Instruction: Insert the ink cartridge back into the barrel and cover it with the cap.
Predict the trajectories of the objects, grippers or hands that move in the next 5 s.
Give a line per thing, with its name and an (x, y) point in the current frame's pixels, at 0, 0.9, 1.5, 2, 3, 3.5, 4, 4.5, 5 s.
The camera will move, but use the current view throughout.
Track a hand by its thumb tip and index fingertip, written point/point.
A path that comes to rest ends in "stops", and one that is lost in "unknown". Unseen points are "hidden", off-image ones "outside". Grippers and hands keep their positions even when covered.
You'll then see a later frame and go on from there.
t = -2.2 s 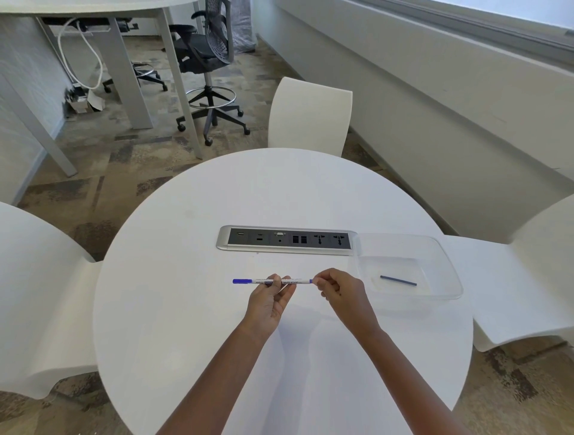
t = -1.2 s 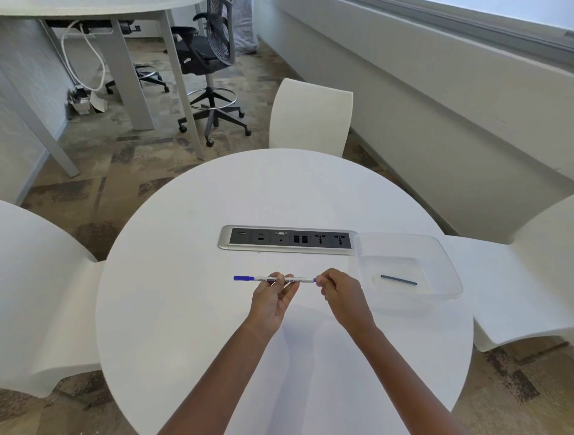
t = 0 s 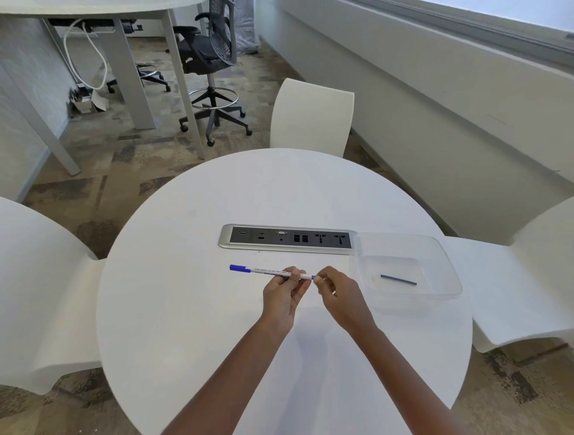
right hand: (317, 278)/(316, 286) (318, 272)/(320, 275) (317, 265)/(313, 285) (319, 269)/(318, 284) (316, 273)/(316, 284) (316, 272)/(315, 290) (320, 281)/(322, 285) (321, 275)/(316, 293) (319, 281)/(322, 283)

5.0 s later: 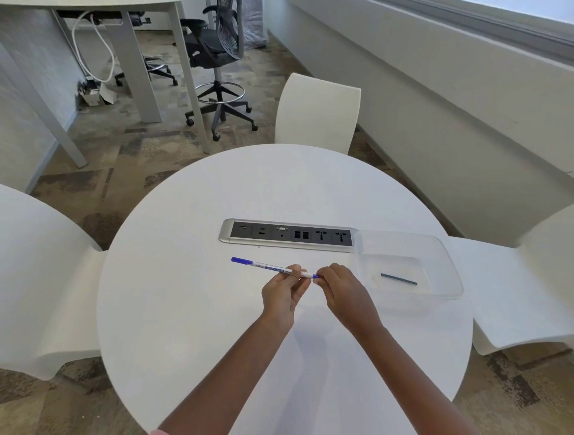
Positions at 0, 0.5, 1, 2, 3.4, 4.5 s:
white ballpoint pen with blue cap: (277, 269) (280, 266) (279, 261) (279, 264) (289, 268) (300, 284)
left hand: (300, 269)/(302, 269) (303, 267)/(306, 267) (303, 263)/(305, 263) (303, 265)/(305, 265) (308, 273)/(314, 276) (276, 290)/(272, 276)
right hand: (317, 278)/(320, 280) (319, 276)/(320, 290) (319, 272)/(315, 275) (328, 270)/(318, 281) (318, 275)/(317, 303) (298, 281)/(303, 279)

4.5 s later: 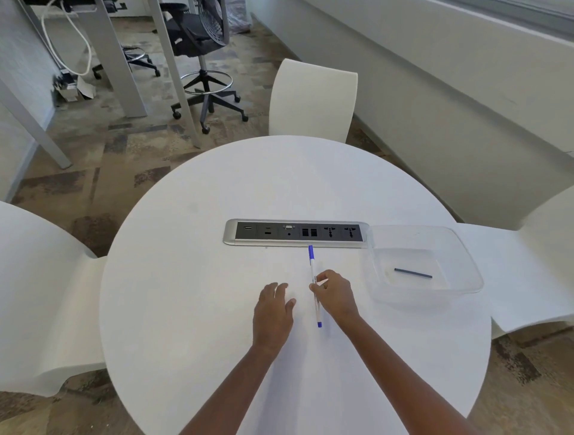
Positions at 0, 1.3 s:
left hand: (290, 294)/(284, 278) (283, 290)/(273, 267)

